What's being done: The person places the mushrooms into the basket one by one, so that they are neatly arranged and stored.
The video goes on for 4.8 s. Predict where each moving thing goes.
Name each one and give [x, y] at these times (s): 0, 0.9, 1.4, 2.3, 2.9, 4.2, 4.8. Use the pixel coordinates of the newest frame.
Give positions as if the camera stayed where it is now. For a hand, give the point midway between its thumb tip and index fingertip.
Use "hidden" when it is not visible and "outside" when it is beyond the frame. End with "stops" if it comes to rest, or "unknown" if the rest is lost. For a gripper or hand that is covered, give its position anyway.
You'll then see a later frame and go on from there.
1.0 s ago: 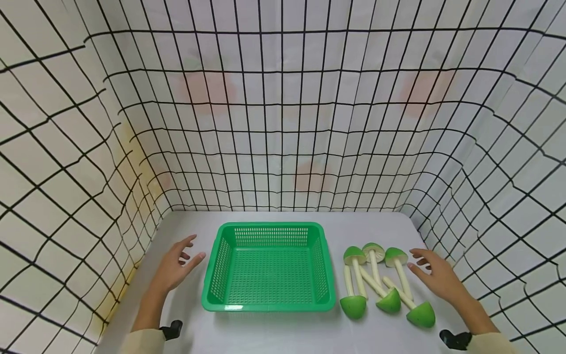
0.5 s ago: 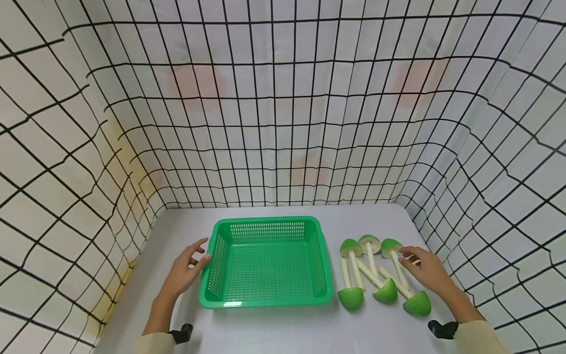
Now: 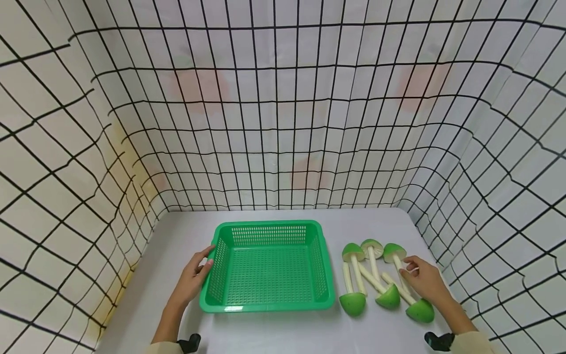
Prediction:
green-capped toy mushroom: [399, 265] [399, 264] [400, 261] [397, 248] [380, 236] [312, 230] [289, 236]
right hand: [404, 265] [404, 269] [405, 266] [400, 254] [383, 242] [316, 234] [293, 240]

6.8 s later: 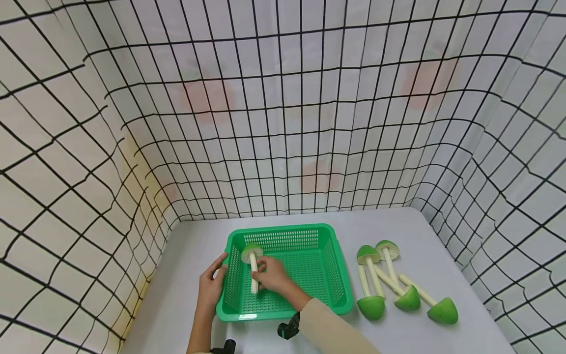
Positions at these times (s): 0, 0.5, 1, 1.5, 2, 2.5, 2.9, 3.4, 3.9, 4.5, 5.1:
right hand: [256, 269] [254, 273] [254, 278] [256, 278] [265, 273] [278, 268] [286, 265] [295, 264] [306, 256] [325, 252] [348, 250]

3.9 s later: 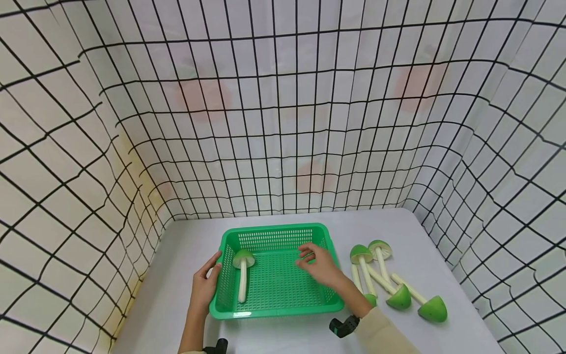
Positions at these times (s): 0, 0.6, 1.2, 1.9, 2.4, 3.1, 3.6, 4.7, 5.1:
right hand: [300, 255] [318, 251] [341, 249] [363, 249] [378, 249] [397, 258] [411, 274] [416, 287] [419, 279]

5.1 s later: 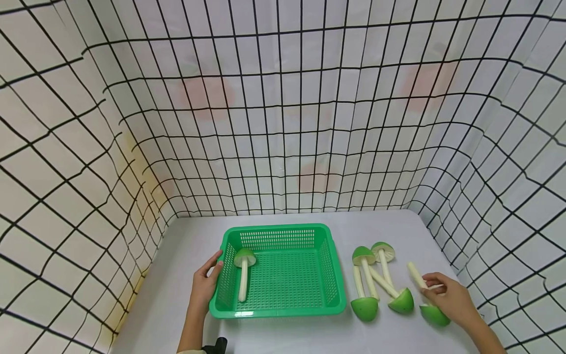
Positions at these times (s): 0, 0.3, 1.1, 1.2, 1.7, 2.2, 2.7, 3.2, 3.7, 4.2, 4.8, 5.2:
green-capped toy mushroom: [426, 297] [424, 290] [406, 276] [403, 274] [388, 268] [373, 260] [353, 252] [340, 251] [327, 251] [311, 253] [296, 257] [286, 263]
right hand: [423, 283] [422, 276] [404, 260] [402, 259] [388, 253] [375, 246] [356, 239] [344, 238] [329, 238] [315, 240] [301, 244] [290, 251]

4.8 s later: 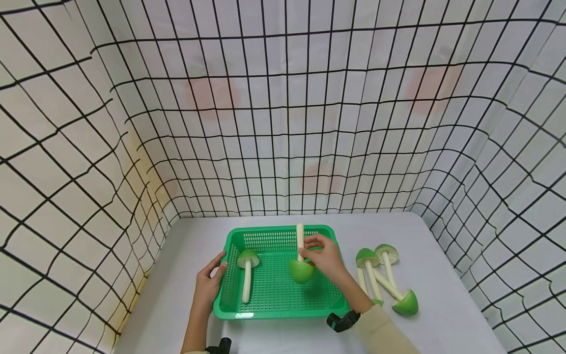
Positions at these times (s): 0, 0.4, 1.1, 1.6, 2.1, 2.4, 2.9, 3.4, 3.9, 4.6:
green-capped toy mushroom: [301, 258] [291, 264] [274, 279] [267, 280] [262, 282] stops
right hand: [305, 245] [294, 253] [276, 266] [270, 269] [266, 273] [264, 275] [265, 276] [265, 275] [274, 271] [295, 265]

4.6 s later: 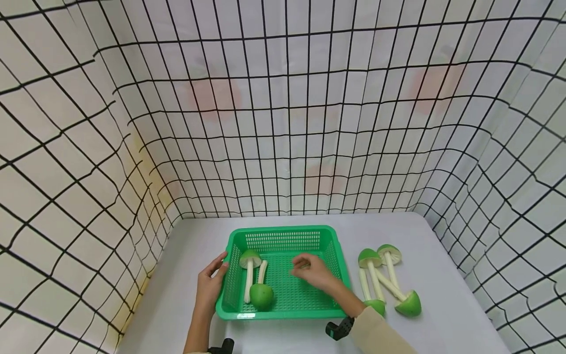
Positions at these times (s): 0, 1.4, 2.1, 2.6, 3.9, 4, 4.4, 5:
green-capped toy mushroom: [390, 265] [390, 265] [390, 265] [390, 264] [394, 261] [395, 259] [395, 252] [391, 243]
right hand: [296, 266] [359, 245] [381, 253] [393, 264] [398, 268] [398, 266] [398, 259] [392, 251]

